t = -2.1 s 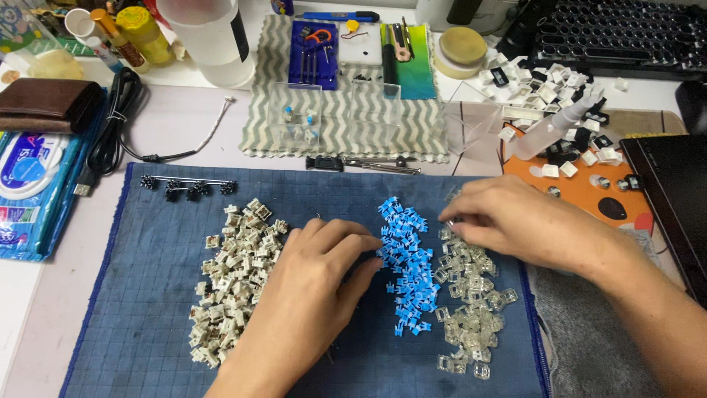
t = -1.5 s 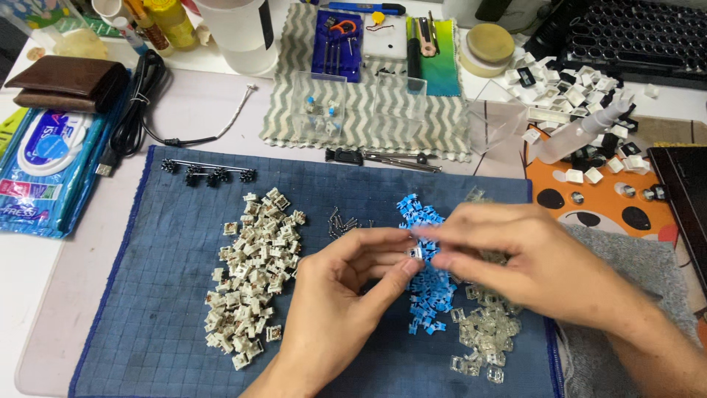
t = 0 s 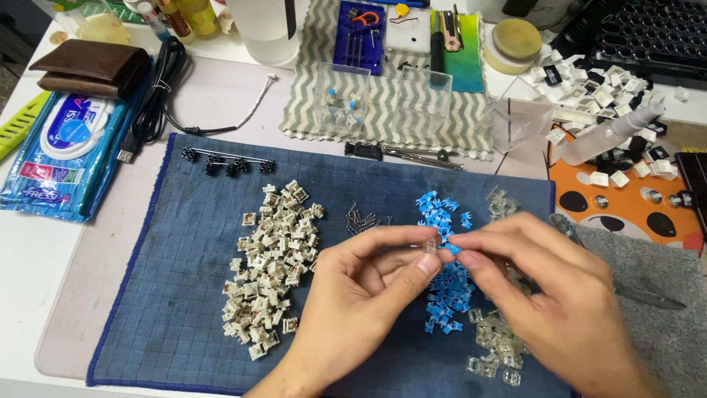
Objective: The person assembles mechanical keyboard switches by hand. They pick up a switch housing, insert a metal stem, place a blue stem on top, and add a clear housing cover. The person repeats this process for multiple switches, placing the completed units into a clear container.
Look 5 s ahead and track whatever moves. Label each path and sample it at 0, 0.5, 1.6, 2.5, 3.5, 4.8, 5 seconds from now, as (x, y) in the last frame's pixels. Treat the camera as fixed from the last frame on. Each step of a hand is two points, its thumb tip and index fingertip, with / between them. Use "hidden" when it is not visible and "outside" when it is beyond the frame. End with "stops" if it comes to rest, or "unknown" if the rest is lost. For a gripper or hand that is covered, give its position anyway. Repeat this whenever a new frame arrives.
clear switch top housing: (431, 245) (442, 259) (447, 286) (447, 283) (469, 298) (301, 175) (269, 162)
blue switch stem: (452, 248) (455, 263) (450, 286) (448, 283) (468, 294) (301, 174) (269, 160)
small metal spring: hidden hidden hidden hidden (483, 291) (315, 175) (280, 157)
left hand: (433, 267)/(437, 238) (443, 283)/(444, 249) (448, 288)/(456, 278) (458, 290)/(460, 275) (477, 315)/(472, 285) (302, 191)/(303, 165) (264, 175)/(268, 149)
right hand: (466, 256)/(452, 242) (462, 278)/(451, 258) (459, 296)/(457, 278) (458, 290)/(449, 276) (488, 304)/(497, 295) (401, 226)/(392, 229) (325, 229)/(315, 201)

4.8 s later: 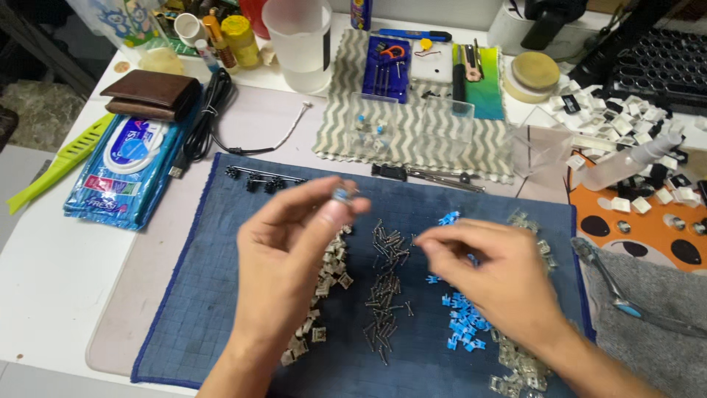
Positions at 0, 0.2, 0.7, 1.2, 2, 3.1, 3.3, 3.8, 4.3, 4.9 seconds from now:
clear switch top housing: (341, 196) (312, 183) (350, 198) (479, 290) (481, 299) (489, 310) (488, 315) (488, 325) (484, 322) (481, 327)
blue switch stem: (341, 195) (312, 182) (350, 197) (476, 289) (475, 297) (480, 308) (479, 314) (479, 318) (479, 322) (477, 327)
small metal spring: (353, 196) (322, 179) (362, 196) (495, 293) (490, 298) (493, 313) hidden hidden hidden hidden
white switch bottom housing: hidden hidden hidden (514, 297) (500, 302) (499, 314) (499, 315) (497, 322) (493, 321) (490, 328)
left hand: (343, 210)/(343, 187) (308, 195)/(311, 172) (353, 215)/(350, 190) (480, 310)/(482, 280) (487, 315)/(485, 286) (489, 327)/(491, 299) (483, 327)/(494, 300) (476, 329)/(489, 317) (473, 324)/(489, 313) (474, 332)/(493, 314)
right hand: (428, 245)/(419, 247) (356, 245)/(348, 219) (399, 240)/(390, 227) (513, 315)/(525, 289) (504, 321)/(529, 293) (495, 328)/(513, 314) (494, 331)/(510, 320) (498, 334)/(501, 328) (496, 334)/(502, 325) (496, 344)/(500, 336)

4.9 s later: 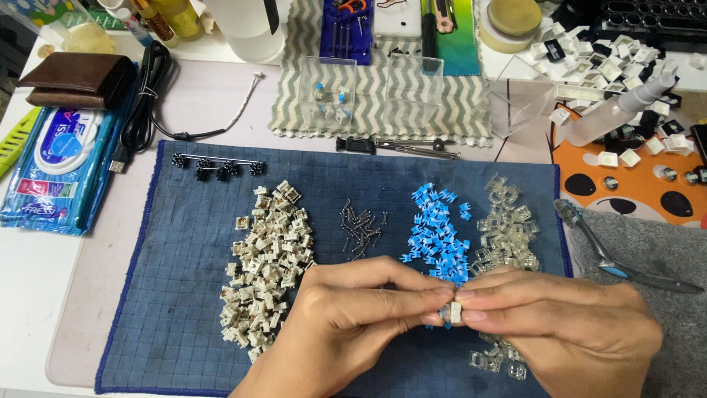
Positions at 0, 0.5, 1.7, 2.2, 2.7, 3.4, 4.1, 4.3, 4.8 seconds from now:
clear switch top housing: (446, 313) (449, 318) (447, 311) (456, 307) (462, 304) (462, 302) (458, 298) (454, 297) (454, 312)
blue switch stem: (442, 313) hidden (440, 312) (446, 308) (456, 303) (454, 301) (453, 305) stops
white switch bottom housing: (455, 313) (458, 318) (456, 310) (469, 307) (474, 307) (475, 306) (470, 300) (464, 297) (458, 322)
left hand: (436, 321)/(454, 300) (440, 329)/(454, 303) (446, 325)/(456, 298) (450, 325)/(462, 293) (453, 316)/(471, 286) (455, 319)/(459, 287) (461, 331)/(453, 297) (455, 322)/(448, 289) (438, 324)/(454, 304)
right hand: (465, 327)/(468, 318) (475, 339)/(469, 324) (463, 318)/(483, 298) (477, 311)/(490, 288) (475, 310)/(478, 297) (479, 309)/(478, 293) (472, 314)/(474, 296) (470, 315)/(469, 289) (456, 324)/(465, 297)

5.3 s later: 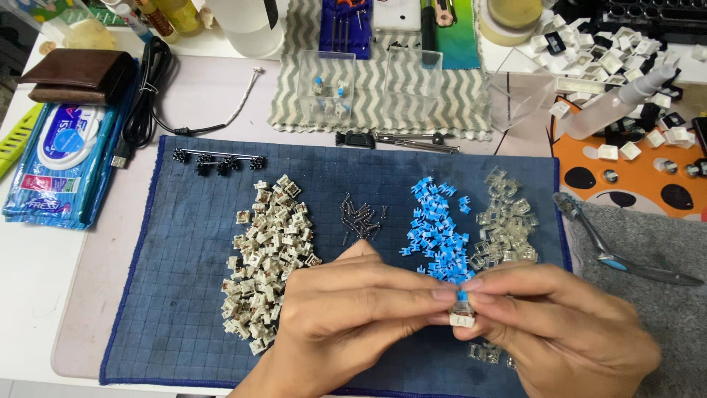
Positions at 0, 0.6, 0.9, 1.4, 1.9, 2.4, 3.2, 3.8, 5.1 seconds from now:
clear switch top housing: (463, 308) (461, 299) (463, 303) (465, 307) (455, 293) (455, 296) (459, 311) (457, 311) (464, 303)
blue switch stem: (463, 296) (461, 285) (464, 290) (466, 294) (456, 279) (457, 285) (463, 303) hidden (466, 297)
white switch bottom housing: (462, 320) (461, 311) (463, 314) (464, 318) (453, 304) (453, 307) (460, 321) (458, 320) (464, 311)
left hand: (439, 319)/(450, 299) (440, 316)/(452, 294) (436, 313)/(455, 297) (445, 324)/(461, 302) (444, 306)/(452, 282) (446, 310)/(451, 289) (448, 323)/(456, 298) (446, 324)/(455, 300) (456, 317)/(460, 294)
right hand: (456, 311)/(470, 297) (467, 314)/(464, 290) (468, 314)/(468, 294) (472, 319)/(466, 297) (463, 328)/(469, 289) (460, 307)/(462, 288) (466, 316)/(472, 304) (461, 313)/(467, 302) (474, 301)/(475, 291)

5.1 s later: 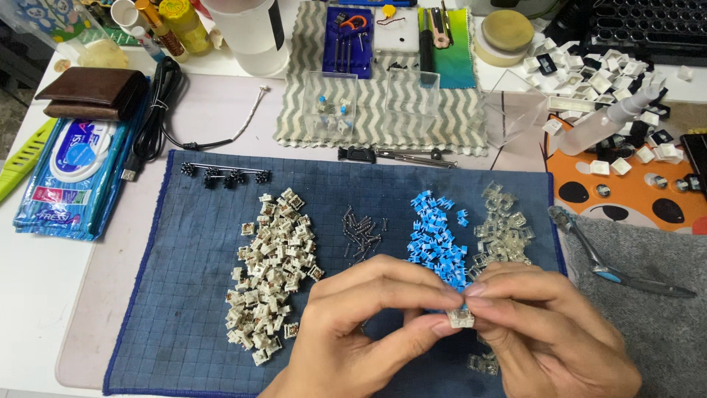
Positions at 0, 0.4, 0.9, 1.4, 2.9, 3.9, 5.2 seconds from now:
clear switch top housing: (461, 313) (459, 309) (450, 291) (443, 279) hidden hidden hidden
white switch bottom housing: (461, 321) (460, 316) (451, 299) (446, 287) hidden hidden hidden
white switch bottom housing: hidden hidden hidden hidden (304, 196) (331, 223) hidden
left hand: (453, 325)/(456, 304) (455, 325)/(451, 300) (447, 310)/(441, 283) (442, 304)/(435, 280) (286, 227)/(288, 201) (344, 229)/(337, 219) (368, 236)/(376, 243)
right hand: (470, 311)/(472, 301) (469, 313)/(473, 300) (462, 317)/(467, 289) (461, 309)/(456, 278) (305, 200)/(310, 196) (387, 227)/(384, 222) (391, 249)/(379, 224)

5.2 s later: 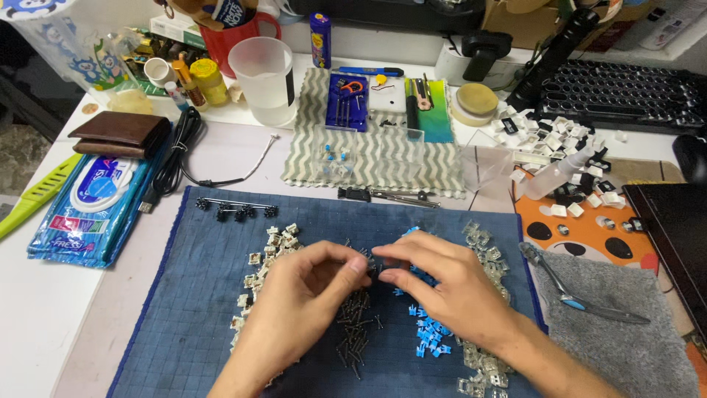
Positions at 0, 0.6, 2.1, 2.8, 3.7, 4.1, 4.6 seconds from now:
white switch bottom housing: hidden (418, 303) (417, 294) (416, 291) (426, 295) (428, 296) (394, 266)
small metal spring: (374, 264) (426, 299) (418, 294) (419, 292) (431, 297) (433, 298) (397, 267)
left hand: (365, 263)/(371, 270) (415, 303)/(423, 309) (413, 308)/(421, 283) (412, 304)/(423, 281) (423, 309)/(434, 282) (424, 310)/(435, 284) (393, 280)/(400, 254)
right hand: (384, 276)/(374, 253) (434, 305)/(431, 297) (496, 289)/(488, 277) (464, 298)/(463, 286) (453, 314)/(454, 294) (452, 318)/(479, 287) (447, 297)/(444, 279)

